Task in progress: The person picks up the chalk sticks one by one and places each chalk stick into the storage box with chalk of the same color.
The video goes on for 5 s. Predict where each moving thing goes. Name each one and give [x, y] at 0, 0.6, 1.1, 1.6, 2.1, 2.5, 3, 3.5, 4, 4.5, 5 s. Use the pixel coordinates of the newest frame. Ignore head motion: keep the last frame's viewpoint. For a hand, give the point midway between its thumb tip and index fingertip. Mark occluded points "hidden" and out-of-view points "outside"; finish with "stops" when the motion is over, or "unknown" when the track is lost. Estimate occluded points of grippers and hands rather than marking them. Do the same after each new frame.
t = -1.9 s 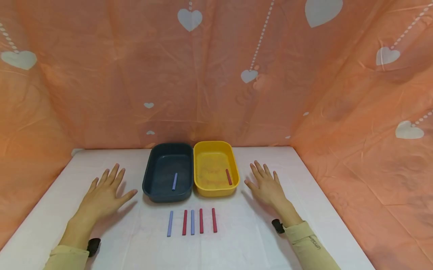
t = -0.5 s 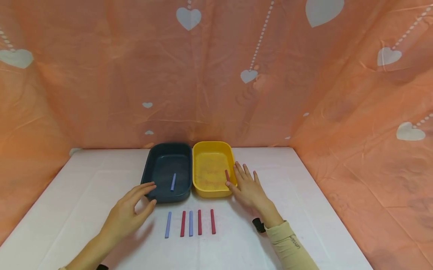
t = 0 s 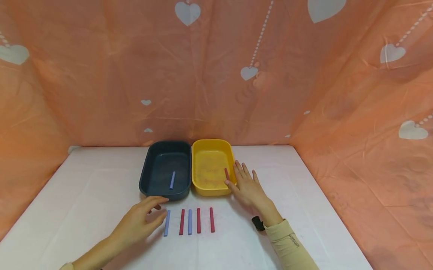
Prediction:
blue chalk stick: [167, 224] [167, 224] [166, 223] [166, 223] [167, 224] [166, 224] [167, 217] [169, 191] [175, 175] [178, 174] [183, 177]
left hand: [165, 208] [170, 216] [170, 220] [170, 220] [169, 219] [169, 219] [168, 211] [167, 184] [173, 168] [177, 167] [181, 170]

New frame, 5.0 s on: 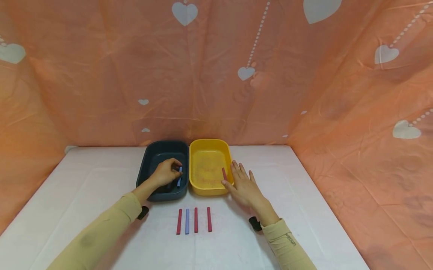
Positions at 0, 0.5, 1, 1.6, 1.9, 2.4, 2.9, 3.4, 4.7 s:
left hand: [178, 170] [180, 172] [180, 173] [180, 169] [179, 166] [178, 174] [177, 194] [179, 212] [179, 219]

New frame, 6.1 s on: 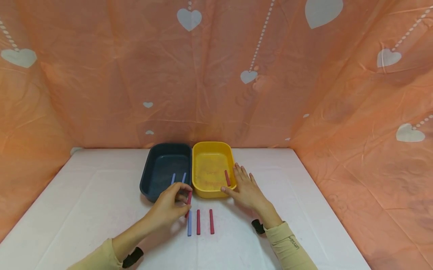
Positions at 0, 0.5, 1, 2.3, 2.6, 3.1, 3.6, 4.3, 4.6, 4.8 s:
red chalk stick: [188, 205] [201, 183] [213, 173] [221, 178] stops
left hand: [188, 199] [200, 178] [211, 168] [219, 175] [220, 177] [220, 176] [222, 168] [214, 169] [208, 176] [204, 181]

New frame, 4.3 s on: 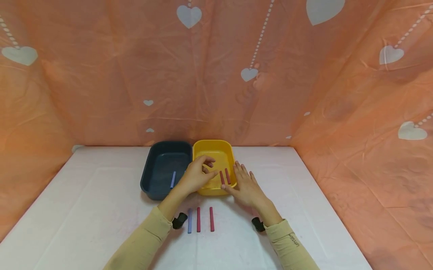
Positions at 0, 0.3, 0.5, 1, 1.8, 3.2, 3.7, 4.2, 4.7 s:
blue chalk stick: [189, 221] [189, 221] [189, 221] [189, 221] [189, 221] [191, 221] [193, 216] [187, 199] [177, 183]
left hand: [214, 167] [208, 174] [204, 179] [197, 199] [191, 217] [192, 217] [193, 211] [186, 194] [174, 178]

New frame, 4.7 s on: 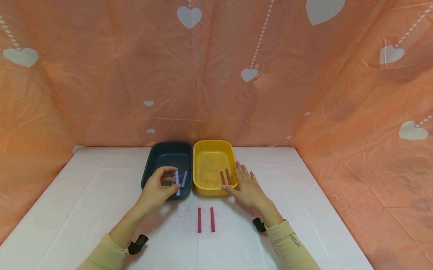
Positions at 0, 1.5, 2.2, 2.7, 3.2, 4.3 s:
blue chalk stick: [177, 183] [170, 180] stops
left hand: [175, 178] [168, 176] [168, 176] [171, 171] [178, 173] [197, 204]

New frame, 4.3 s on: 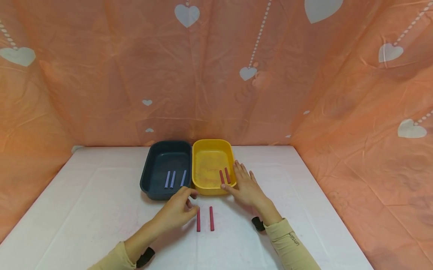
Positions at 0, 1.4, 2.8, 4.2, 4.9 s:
red chalk stick: [198, 219] [198, 220] [202, 217] [212, 173] [219, 174]
left hand: [196, 203] [199, 218] [205, 211] [211, 166] [217, 168]

